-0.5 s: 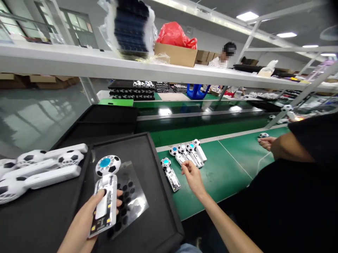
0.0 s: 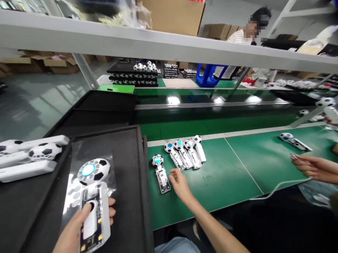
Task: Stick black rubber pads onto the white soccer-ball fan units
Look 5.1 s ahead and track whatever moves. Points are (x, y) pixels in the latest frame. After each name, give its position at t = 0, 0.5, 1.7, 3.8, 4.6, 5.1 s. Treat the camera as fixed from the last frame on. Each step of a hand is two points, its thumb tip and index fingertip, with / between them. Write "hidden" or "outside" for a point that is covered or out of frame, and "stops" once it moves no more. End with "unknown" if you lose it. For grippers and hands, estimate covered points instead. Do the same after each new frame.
white soccer-ball fan: (69, 220) (62, 249) (60, 222) (88, 166) stops
white soccer-ball fan: (199, 148) (199, 148) (199, 148) (151, 168) (166, 178) (172, 178)
clear sheet of black rubber pads: (87, 183) (87, 183) (64, 233) (82, 210) stops
right hand: (171, 176)/(170, 173) (163, 180)/(163, 171) (103, 197)/(98, 195) unknown

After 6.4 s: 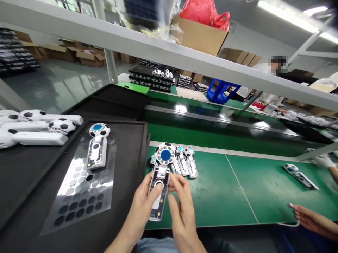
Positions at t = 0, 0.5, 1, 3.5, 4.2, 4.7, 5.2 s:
white soccer-ball fan: (161, 181) (175, 146) (188, 132) hidden hidden (251, 132) (251, 132)
clear sheet of black rubber pads: (83, 188) (83, 188) (83, 188) (213, 178) (198, 183) stops
black tray: (87, 186) (87, 186) (103, 187) (121, 151) stops
right hand: (171, 196)/(169, 175) (177, 150)/(177, 144) (186, 134)/(189, 130) (219, 170)/(218, 162) (203, 171)/(202, 162) (190, 171)/(190, 170) (195, 165)/(196, 169)

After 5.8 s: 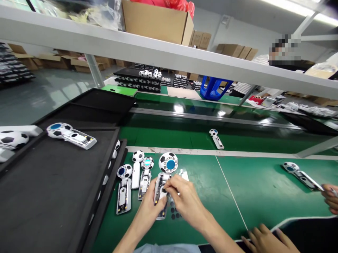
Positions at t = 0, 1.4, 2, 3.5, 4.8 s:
white soccer-ball fan: (145, 178) (145, 178) (145, 178) (162, 178) (159, 173)
white soccer-ball fan: (164, 184) (163, 181) (166, 139) hidden (232, 165)
left hand: (165, 194)/(163, 178) (165, 187)/(165, 181) (162, 142)/(159, 141) (164, 190)/(161, 178) (162, 179)/(165, 178)
right hand: (170, 187)/(165, 193) (174, 198)/(162, 185) (172, 185)/(169, 183) (168, 180)/(162, 186) (167, 193)/(165, 177)

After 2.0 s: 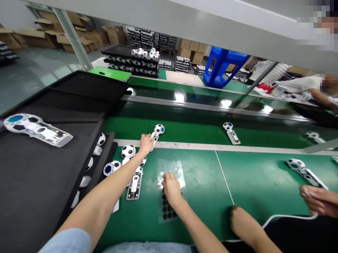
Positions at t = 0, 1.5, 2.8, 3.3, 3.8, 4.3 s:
white soccer-ball fan: (128, 156) (128, 156) (128, 156) (127, 163) (146, 161) (141, 175)
white soccer-ball fan: (136, 180) (143, 194) (117, 215) (213, 164) (215, 177) (215, 177)
white soccer-ball fan: (156, 136) hidden (241, 189) stops
left hand: (155, 136)/(153, 134) (151, 196)/(149, 180) (149, 185)/(154, 180) (135, 161)/(128, 158) (148, 169)/(144, 162) (146, 177)/(146, 175)
right hand: (165, 182)/(162, 180) (155, 188)/(147, 196) (155, 200)/(153, 181) (213, 168)/(217, 162) (173, 184)/(169, 181) (172, 180)/(170, 182)

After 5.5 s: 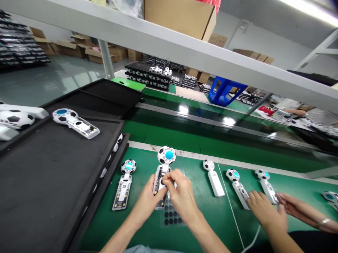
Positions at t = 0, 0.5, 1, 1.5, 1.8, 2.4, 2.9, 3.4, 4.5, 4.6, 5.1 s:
white soccer-ball fan: (76, 123) (76, 123) (76, 123) (76, 123) (76, 123) (76, 123) (76, 123) (76, 123) (76, 123) (76, 123) (84, 116)
white soccer-ball fan: (124, 185) (124, 185) (127, 179) (130, 184) (144, 186) (150, 189) (159, 190) (159, 189) (163, 186) (167, 183) (204, 173)
white soccer-ball fan: (163, 177) (162, 174) (205, 171) (211, 175) stops
left hand: (165, 185)/(165, 179) (163, 174)/(165, 176) (139, 172)/(128, 164) (133, 183)/(133, 180) (145, 182)/(151, 182) (149, 180)/(154, 189) (161, 199)/(157, 180) (161, 199)/(157, 179) (164, 186)/(160, 176) (172, 182)/(169, 175) unknown
right hand: (168, 180)/(162, 185) (168, 189)/(171, 171) (209, 180)/(208, 175) (173, 191)/(169, 189) (171, 189)/(171, 190) (169, 182)/(170, 184) (163, 189)/(159, 193) (163, 194)/(158, 198) (166, 206)/(168, 186) (165, 199)/(175, 180) (203, 181)/(204, 174)

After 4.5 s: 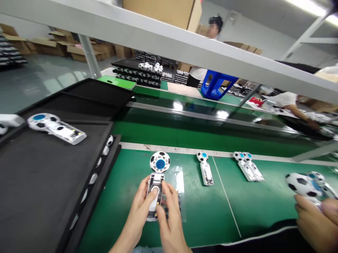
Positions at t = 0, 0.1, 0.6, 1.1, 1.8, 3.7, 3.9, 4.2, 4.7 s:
white soccer-ball fan: (57, 129) (57, 129) (65, 121) (74, 112) (155, 186) hidden hidden (104, 197) (104, 197)
white soccer-ball fan: (156, 186) (161, 182) (199, 167) stops
white soccer-ball fan: hidden hidden outside hidden hidden outside outside (3, 204) (23, 203)
left hand: (157, 186)/(153, 176) (165, 180)/(163, 174) unknown
right hand: (161, 205)/(161, 185) (160, 198)/(169, 178) (197, 176)/(198, 169) (177, 192)/(174, 190) (169, 187)/(167, 190) unknown

